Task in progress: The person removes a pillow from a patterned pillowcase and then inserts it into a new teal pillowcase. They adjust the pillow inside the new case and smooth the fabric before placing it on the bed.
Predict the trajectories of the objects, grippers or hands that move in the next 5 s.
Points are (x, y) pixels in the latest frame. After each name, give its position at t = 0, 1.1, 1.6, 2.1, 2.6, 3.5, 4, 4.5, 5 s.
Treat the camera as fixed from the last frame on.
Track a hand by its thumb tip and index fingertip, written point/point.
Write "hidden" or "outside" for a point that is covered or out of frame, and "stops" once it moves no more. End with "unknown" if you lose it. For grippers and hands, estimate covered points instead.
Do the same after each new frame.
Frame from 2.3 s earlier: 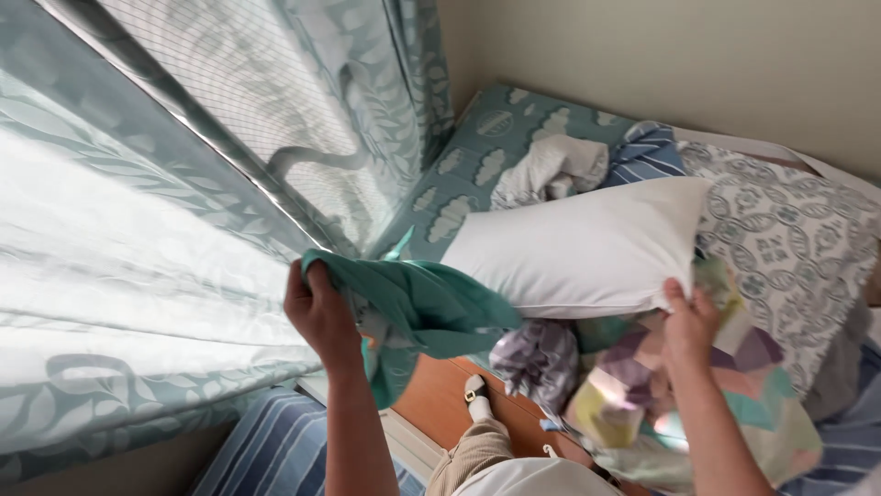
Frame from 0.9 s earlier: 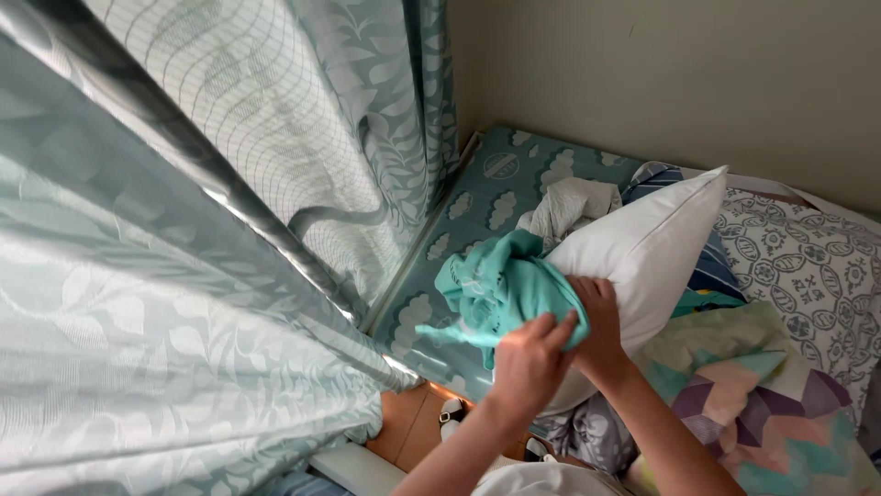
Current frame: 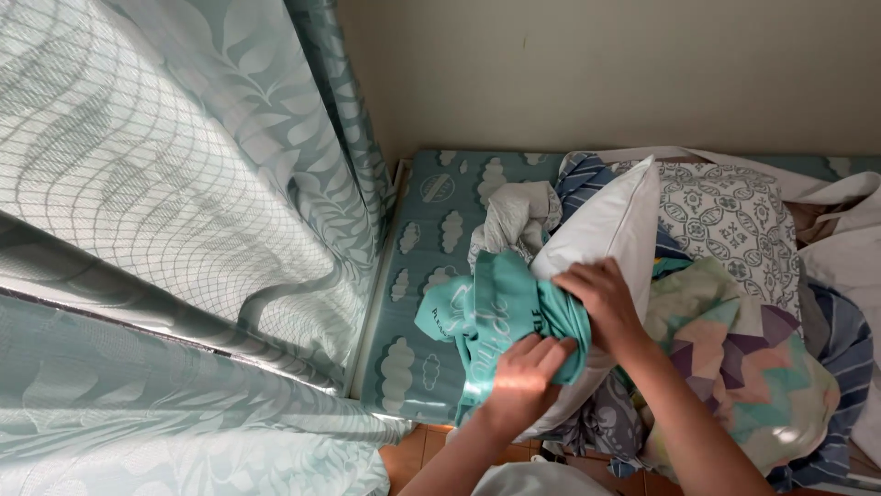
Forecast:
white pillow: (603, 251) (503, 355) (502, 359) (485, 372) (500, 361) (472, 361) (455, 375) (419, 372) (411, 371)
teal pillowcase: (507, 317) (496, 280) (505, 280) (473, 282) (497, 279) (467, 272) (460, 284) (459, 292) (437, 291)
left hand: (554, 373)/(567, 340) (411, 339)/(403, 318) (405, 324)/(397, 286) (477, 344)/(491, 318) (492, 343)/(504, 327) (470, 350)/(471, 340) (422, 333)/(420, 330) (452, 334)/(456, 316) (483, 370)/(484, 343)
right hand: (566, 308)/(557, 279) (535, 304)/(534, 268) (620, 303)/(630, 285) (586, 322)/(590, 319) (579, 345)/(589, 336) (512, 327)/(513, 299) (496, 378)/(493, 372) (539, 325)/(553, 313) (532, 316)/(529, 296)

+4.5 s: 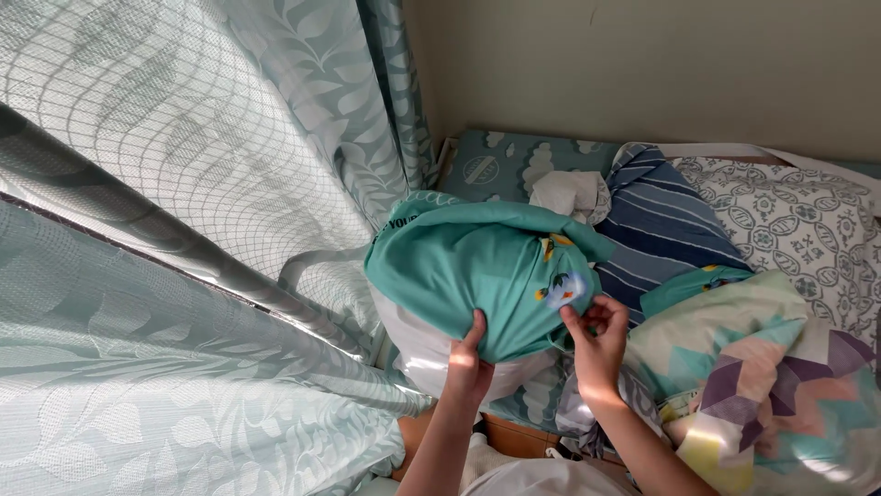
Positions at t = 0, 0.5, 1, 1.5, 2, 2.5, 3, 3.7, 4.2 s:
white pillow: (438, 347) (431, 344) (418, 346) (421, 339) (474, 334) (426, 342) (432, 341) stops
teal pillowcase: (485, 273) (462, 270) (451, 272) (458, 271) (463, 248) (466, 268) (479, 268) (471, 271) (487, 273)
left hand: (474, 313)/(479, 297) (501, 351)/(505, 325) (470, 318)/(468, 303) (462, 312)/(460, 312) (437, 278)/(449, 260) (468, 311)/(470, 304) (489, 321)/(492, 316) (474, 311)/(478, 300) (492, 322)/(494, 308)
right hand: (563, 313)/(578, 302) (556, 304)/(555, 284) (553, 314)/(553, 311) (546, 332)/(546, 322) (519, 318)/(525, 296) (515, 334)/(525, 323) (527, 332)/(519, 321) (540, 320)/(558, 311) (545, 343)/(556, 350)

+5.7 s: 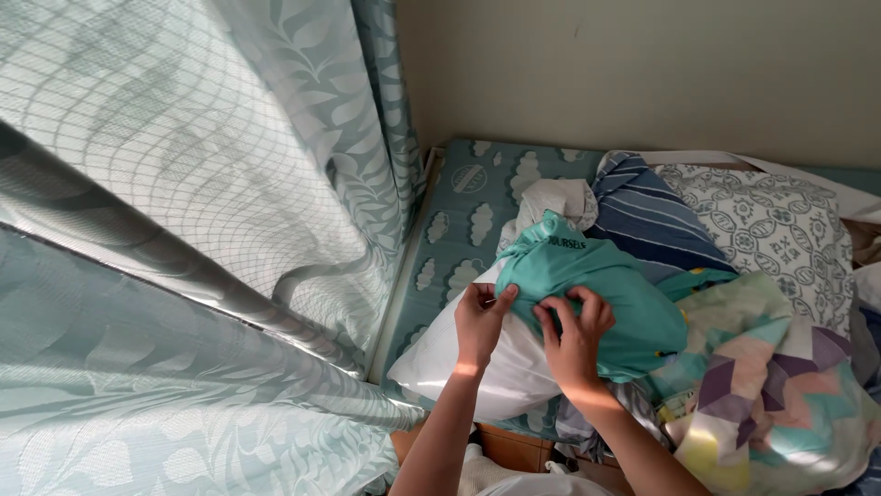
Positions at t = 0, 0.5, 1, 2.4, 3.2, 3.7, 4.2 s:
white pillow: (498, 361) (510, 362) (505, 369) (497, 380) (480, 394) (497, 382) (502, 388)
teal pillowcase: (592, 296) (601, 307) (580, 307) (579, 304) (523, 303) (515, 286) (501, 283)
left hand: (507, 284)/(498, 295) (512, 284)/(507, 292) (485, 291)/(493, 303) (477, 296)/(483, 293) (422, 301)/(419, 299) (501, 324)/(507, 307) (508, 364)/(497, 339)
right hand: (532, 315)/(546, 301) (534, 346)/(541, 339) (602, 285)/(594, 272) (534, 349)/(543, 332) (557, 336)/(569, 327) (552, 324)/(555, 321) (534, 330)/(538, 326)

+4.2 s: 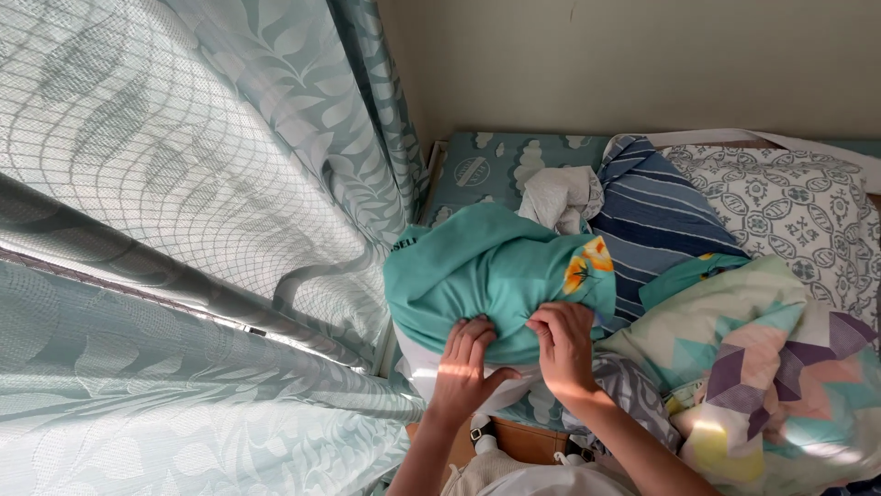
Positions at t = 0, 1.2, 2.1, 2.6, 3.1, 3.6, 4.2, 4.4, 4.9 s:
white pillow: (498, 383) (481, 395) (454, 401) (448, 404) (457, 399) (469, 392) (429, 384) (426, 388) (420, 395)
teal pillowcase: (496, 278) (426, 293) (414, 302) (424, 312) (423, 304) (452, 294) (460, 296) (456, 296) (448, 299)
left hand: (505, 359)/(492, 334) (447, 344)/(423, 319) (403, 317)/(395, 316) (379, 320)/(371, 322) (407, 315)/(389, 307) (441, 324)/(443, 316) (516, 375)/(513, 347) (488, 375)/(497, 356) (490, 390)/(479, 378)
right hand: (529, 325)/(533, 321) (518, 318)/(517, 322) (515, 332)/(519, 335) (524, 324)/(529, 324) (526, 320)/(531, 301) (544, 344)/(546, 343) (566, 333)/(559, 314) (552, 320)/(545, 300) (534, 309)/(534, 298)

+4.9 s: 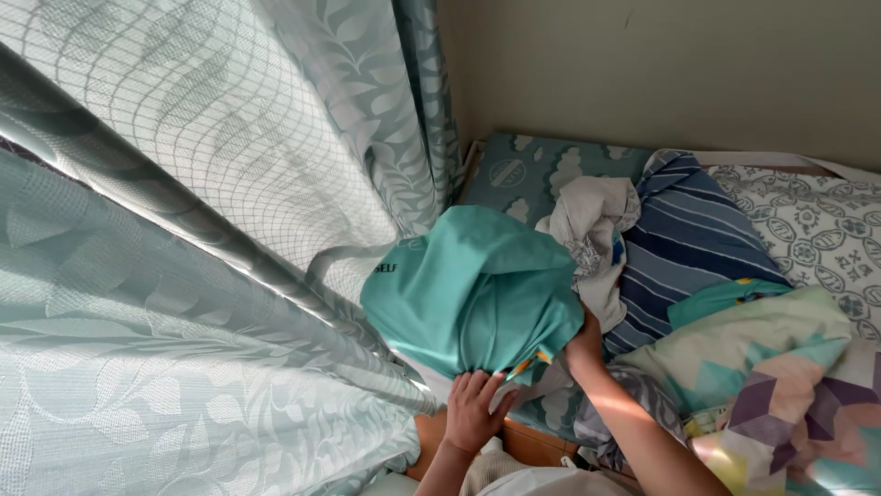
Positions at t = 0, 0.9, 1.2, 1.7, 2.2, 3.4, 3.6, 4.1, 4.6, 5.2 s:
white pillow: (438, 383) (483, 379) (479, 376) (482, 375) (503, 332) (504, 378) (496, 376) (531, 380) (540, 371) (554, 373)
teal pillowcase: (475, 292) (501, 289) (491, 286) (520, 291) (569, 265) (621, 322) (629, 338) (674, 360) (666, 332) (679, 335)
left hand: (509, 387)/(499, 373) (405, 319)/(410, 320) (391, 318)/(381, 318) (406, 251)/(407, 262) (408, 266)/(425, 269) (483, 281)/(509, 295) (518, 301)/(516, 296) (574, 333)/(563, 340) (552, 301)/(551, 309) (569, 311)/(575, 298)
right hand: (559, 312)/(560, 301) (585, 329)/(587, 317) (575, 332)/(576, 318) (599, 345)/(601, 334) (636, 332)/(637, 324) (558, 319)/(567, 315) (540, 361)/(544, 356) (589, 336)/(606, 312) (566, 341)/(583, 324) (605, 325)/(601, 297)

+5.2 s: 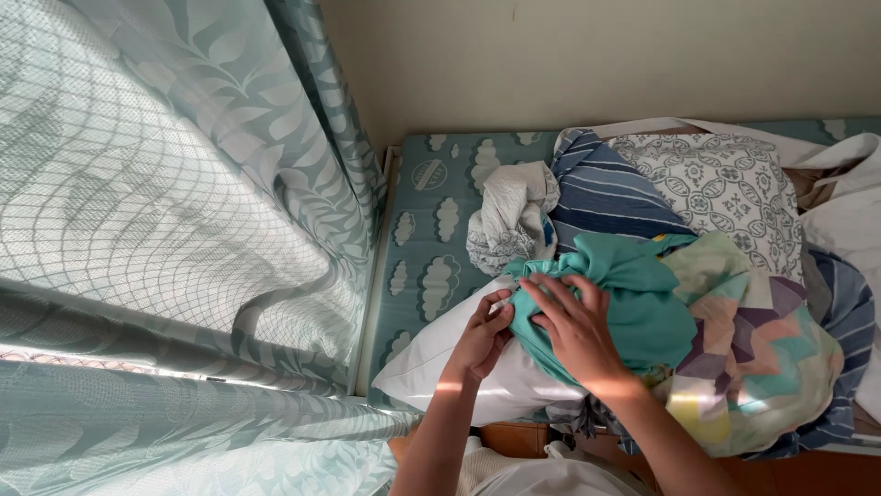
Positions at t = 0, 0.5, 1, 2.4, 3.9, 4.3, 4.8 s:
white pillow: (502, 372) (488, 378) (469, 372) (452, 380) (476, 384) (465, 393) (454, 403)
teal pillowcase: (606, 310) (570, 298) (529, 279) (565, 300) (536, 292) (528, 305) (488, 316)
left hand: (506, 307)/(509, 292) (468, 307)/(464, 296) (407, 288)/(411, 280) (465, 298)/(462, 311) (423, 293)/(437, 292) (412, 300)/(429, 298) (371, 307)/(378, 316)
right hand: (539, 316)/(530, 290) (542, 303)/(551, 284) (498, 346)/(500, 339) (463, 355)/(460, 344) (517, 316)/(528, 296) (498, 361)/(498, 359) (569, 279)/(560, 268)

